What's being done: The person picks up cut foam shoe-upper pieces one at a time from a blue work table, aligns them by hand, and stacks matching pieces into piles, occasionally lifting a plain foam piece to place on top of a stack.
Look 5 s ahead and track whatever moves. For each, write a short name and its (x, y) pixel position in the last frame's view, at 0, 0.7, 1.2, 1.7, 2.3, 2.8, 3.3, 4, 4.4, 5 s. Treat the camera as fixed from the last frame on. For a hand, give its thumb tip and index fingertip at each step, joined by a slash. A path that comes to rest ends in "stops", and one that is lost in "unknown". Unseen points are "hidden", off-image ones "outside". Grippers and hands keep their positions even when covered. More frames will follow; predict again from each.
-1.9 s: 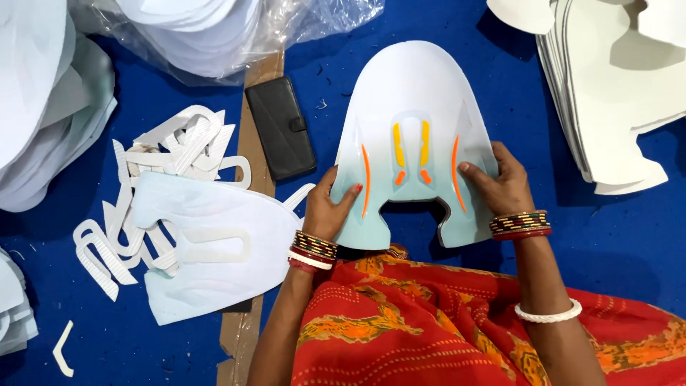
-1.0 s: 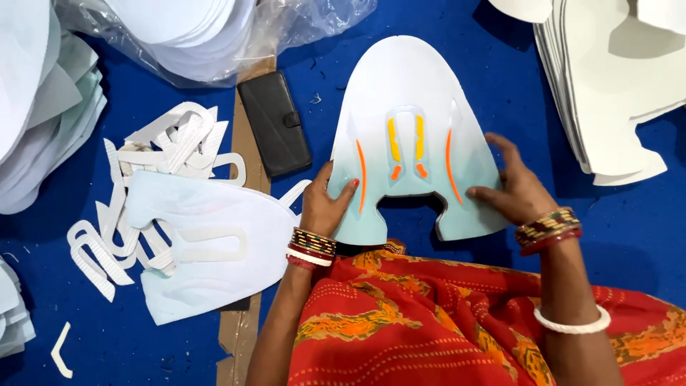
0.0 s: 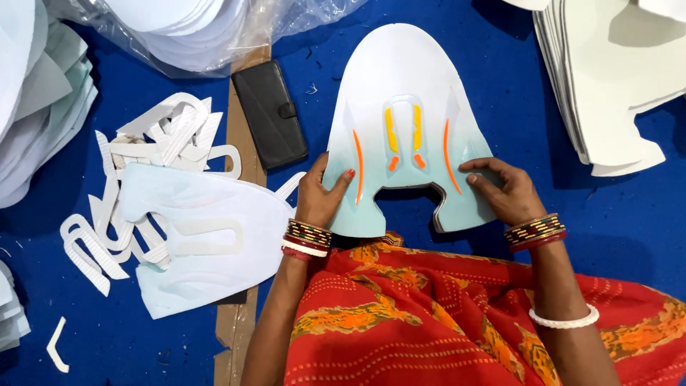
plain cream foam piece: outside outside outside outside outside outside outside outside outside (424, 125)
left hand: (353, 172)/(343, 156) (354, 171)/(343, 155) (358, 176)/(342, 151) (359, 218)/(352, 196) (356, 202)/(337, 189) (393, 161)/(347, 119) (397, 167)/(375, 124) (409, 182)/(366, 113) (410, 190)/(364, 111) (349, 151)/(358, 129)
right hand: (469, 180)/(463, 171) (459, 189)/(461, 169) (434, 174)/(441, 140) (414, 180)/(420, 143) (415, 180)/(420, 142) (414, 175)/(428, 132) (413, 98)/(426, 56) (412, 71)/(430, 37) (524, 12)/outside (583, 176)/(621, 170)

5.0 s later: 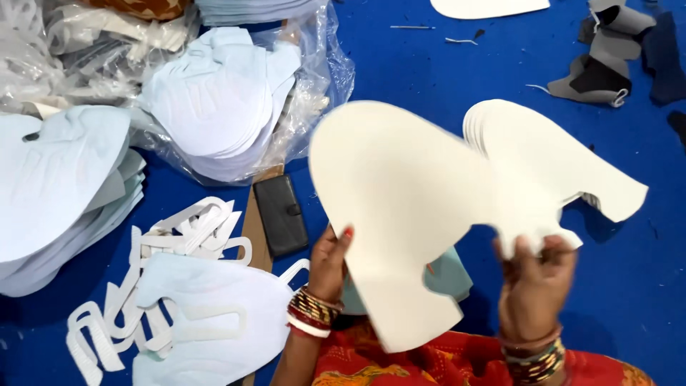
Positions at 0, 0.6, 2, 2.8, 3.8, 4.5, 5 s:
plain cream foam piece: (413, 204) (392, 227) (365, 244) stops
white and mint shoe upper with orange stripes: (209, 320) (209, 320) (209, 320) (198, 325) (189, 327) (193, 326) (195, 319)
left hand: (352, 233)/(357, 219) (338, 239)/(327, 219) (286, 342)/(282, 339) (278, 340)/(265, 331) (265, 341)/(257, 341) (260, 340)/(249, 328) (240, 337)/(238, 335)
right hand: (523, 242)/(546, 237) (435, 296)/(474, 269) (298, 347)/(299, 335) (292, 326)/(291, 314) (280, 337)/(274, 334) (281, 333)/(284, 317) (278, 335)/(275, 331)

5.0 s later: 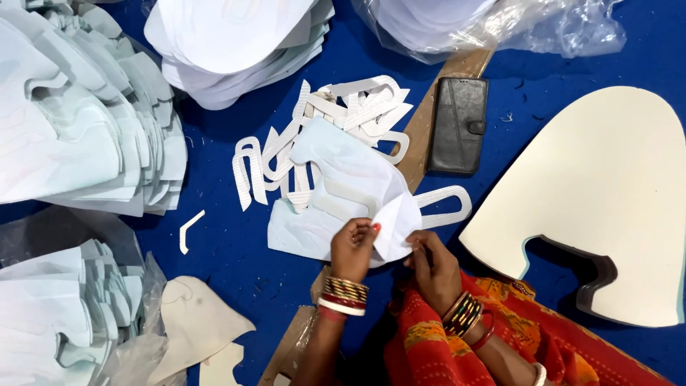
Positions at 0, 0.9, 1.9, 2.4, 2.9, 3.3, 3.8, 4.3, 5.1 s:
white and mint shoe upper with orange stripes: (343, 193) (205, 198) (82, 156) (201, 147) (608, 192) outside (646, 166) (608, 173) (609, 173)
white and mint shoe upper with orange stripes: hidden (345, 237) (362, 217) (346, 217) stops
left hand: (378, 227)/(376, 225) (88, 162)/(89, 168) outside outside unknown
right hand: (415, 245)/(413, 240) (415, 260)/(407, 246) (433, 254)/(427, 242) (439, 271)/(441, 242) (675, 268)/(671, 220) outside outside (642, 229)/(664, 205) (643, 229)/(671, 208)

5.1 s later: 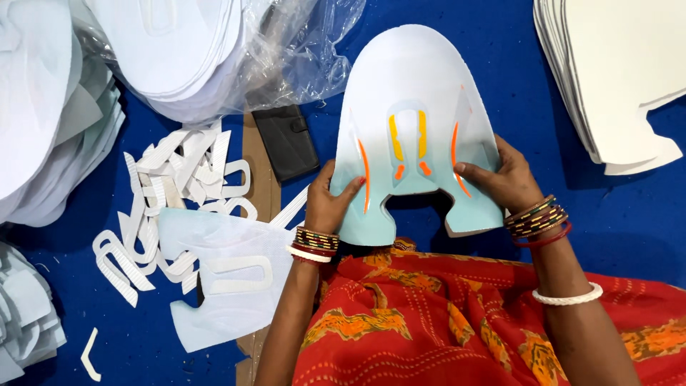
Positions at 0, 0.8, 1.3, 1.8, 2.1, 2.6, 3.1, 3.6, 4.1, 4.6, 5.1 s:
white and mint shoe upper with orange stripes: (411, 136) (410, 141) (412, 139) (413, 141) (411, 141) (421, 142) (421, 146) (396, 140) stops
left hand: (365, 179)/(353, 167) (367, 181)/(353, 170) (366, 180)/(352, 169) (366, 181)/(351, 170) (366, 182)/(350, 168) (369, 227)/(362, 204) (369, 222)/(355, 207) (409, 192)/(386, 148) (404, 185)/(374, 144) (410, 192)/(380, 150) (412, 189)/(382, 142)
right hand: (457, 171)/(473, 137) (452, 172)/(482, 143) (475, 215)/(498, 143) (466, 222)/(501, 141) (481, 199)/(531, 139) (442, 197)/(443, 158) (442, 198)/(441, 159) (438, 194)/(439, 156) (406, 184)/(393, 146) (374, 177)/(353, 139) (377, 47)/(385, 25)

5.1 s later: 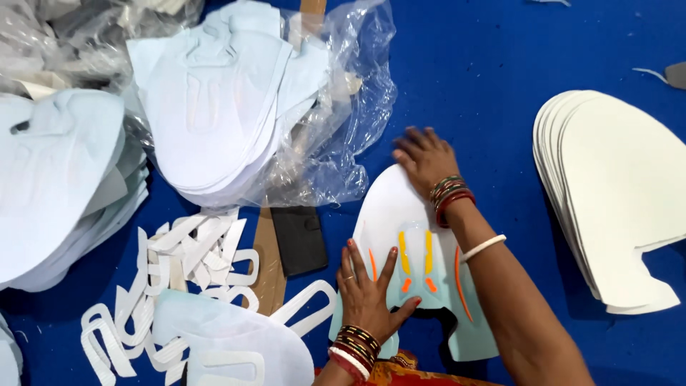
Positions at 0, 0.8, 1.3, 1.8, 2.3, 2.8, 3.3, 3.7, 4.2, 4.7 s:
white and mint shoe upper with orange stripes: (234, 348) (234, 348) (234, 348) (234, 348) (234, 348) (230, 379) outside (373, 274) (426, 264) (346, 314)
plain cream foam piece: (622, 198) (643, 189) (681, 202) outside (392, 340) outside stops
left hand: (419, 296)/(392, 245) (401, 287)/(377, 247) (414, 300)/(406, 271) (425, 343)/(422, 284) (350, 293)/(328, 272) outside outside (255, 366)/(314, 319) (364, 320)/(363, 277) (229, 292)/(186, 304)
right hand: (395, 155)/(402, 134) (581, 246)/(589, 235) (629, 273)/(625, 265) outside (479, 292)/(504, 265) outside/(332, 384) outside (446, 301)/(445, 256) (485, 290)/(492, 261) outside/(429, 331)

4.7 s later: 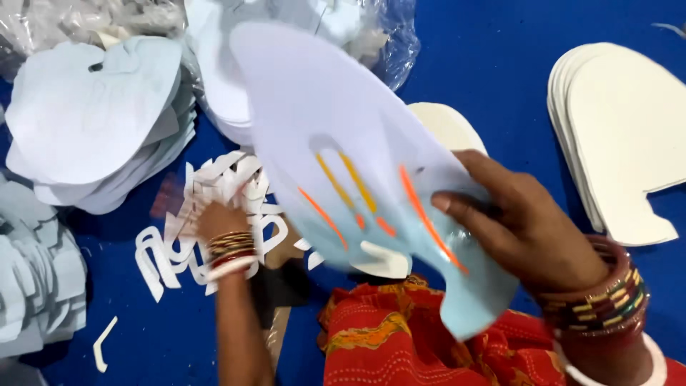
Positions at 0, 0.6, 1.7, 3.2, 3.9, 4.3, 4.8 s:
white and mint shoe upper with orange stripes: (359, 177) (446, 175) (436, 174) (437, 173) (438, 173) (444, 178) (435, 183)
left hand: (253, 202)/(216, 209) (384, 208)/(385, 187) (387, 194)/(380, 179) (387, 192)/(379, 178) (387, 192)/(375, 180) (396, 212)/(367, 166) (366, 243)/(367, 235)
right hand: (442, 222)/(430, 177) (508, 211)/(525, 179) (468, 205)/(488, 173) (490, 247)/(485, 234) (493, 251)/(505, 242) (424, 212)/(436, 169) (404, 229)/(424, 172)

